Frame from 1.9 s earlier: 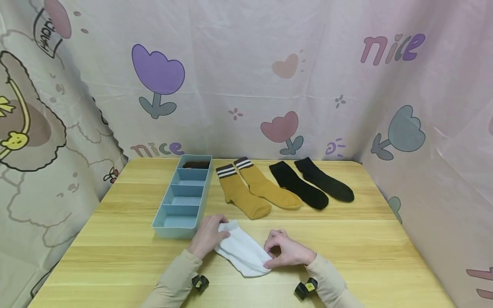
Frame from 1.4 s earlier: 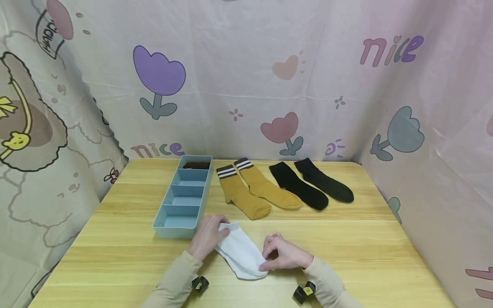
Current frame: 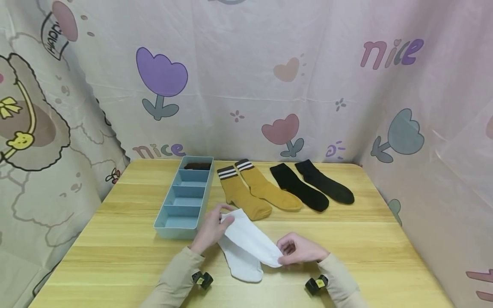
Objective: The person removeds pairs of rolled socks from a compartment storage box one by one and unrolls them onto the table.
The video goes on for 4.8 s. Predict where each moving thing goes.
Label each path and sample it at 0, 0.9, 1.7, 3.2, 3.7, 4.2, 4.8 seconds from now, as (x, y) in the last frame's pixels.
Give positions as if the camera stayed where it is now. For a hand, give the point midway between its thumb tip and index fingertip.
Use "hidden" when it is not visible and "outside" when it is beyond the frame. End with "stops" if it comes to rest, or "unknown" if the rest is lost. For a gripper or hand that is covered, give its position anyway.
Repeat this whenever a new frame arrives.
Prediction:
white ankle sock: (252, 239) (273, 244) (276, 241) stops
left hand: (228, 215) (248, 228) (252, 225) (253, 234) (253, 233) (253, 233) (250, 229)
right hand: (276, 266) (298, 267) (295, 262) (288, 260) (288, 261) (288, 261) (289, 253)

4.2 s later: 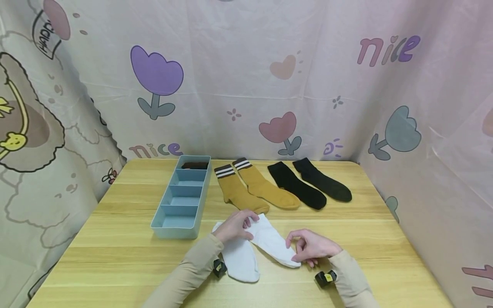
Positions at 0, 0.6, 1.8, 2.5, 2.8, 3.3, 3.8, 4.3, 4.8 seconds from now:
white ankle sock: (272, 241) (272, 244) (262, 245) stops
left hand: (251, 232) (248, 228) (219, 209) (176, 195) (162, 192) (159, 194) (158, 196) (159, 206) (158, 211)
right hand: (286, 259) (287, 251) (286, 242) (259, 212) (245, 199) (220, 186) (206, 177) (189, 169) (184, 173)

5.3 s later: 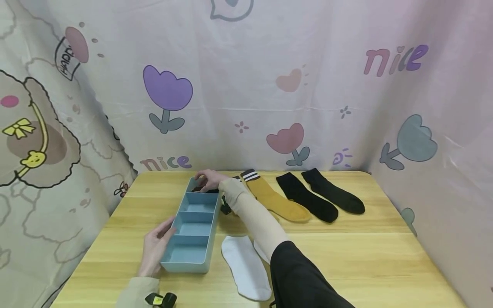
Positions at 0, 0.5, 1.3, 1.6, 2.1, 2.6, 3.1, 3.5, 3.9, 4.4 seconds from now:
brown sock with orange label: (200, 188) (198, 188) (199, 187) (202, 186) (230, 194) (284, 219) (311, 235) (315, 237) (318, 239) (320, 245)
brown sock with orange label: (200, 188) (198, 188) (199, 187) (204, 185) (233, 193) (286, 218) (314, 234) (318, 237) (322, 237) (323, 236)
left hand: (167, 223) (167, 224) (167, 223) (167, 223) (165, 218) (165, 211) (262, 225) (300, 237) (307, 245) (312, 252)
right hand: (191, 188) (191, 190) (194, 190) (197, 184) (224, 187) (280, 213) (312, 230) (314, 234) (315, 236) (319, 238)

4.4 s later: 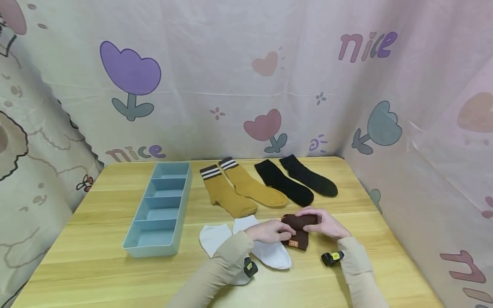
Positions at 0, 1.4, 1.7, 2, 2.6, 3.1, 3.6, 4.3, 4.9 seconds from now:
brown sock with orange label: (297, 233) (301, 234) (301, 232) (301, 230) (305, 233) stops
brown sock with orange label: (299, 223) (296, 219) (295, 213) (294, 210) hidden hidden hidden hidden hidden
left hand: (289, 238) (294, 245) (294, 245) (294, 245) (297, 248) stops
right hand: (296, 224) (295, 219) (293, 213) (293, 209) (295, 212) (295, 205) (296, 208) (299, 203) (299, 199)

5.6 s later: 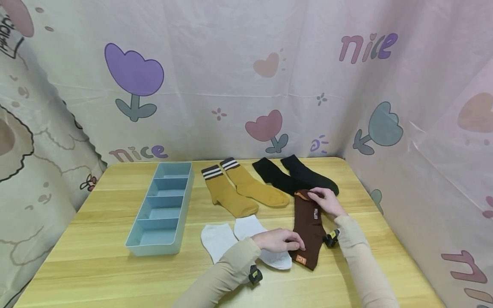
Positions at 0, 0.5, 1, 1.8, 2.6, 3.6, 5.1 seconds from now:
left hand: (299, 251) (300, 248) (298, 233) (282, 226) (268, 216) (273, 208) unknown
right hand: (305, 196) (322, 197) (322, 203) (335, 228) (331, 246) (345, 242) unknown

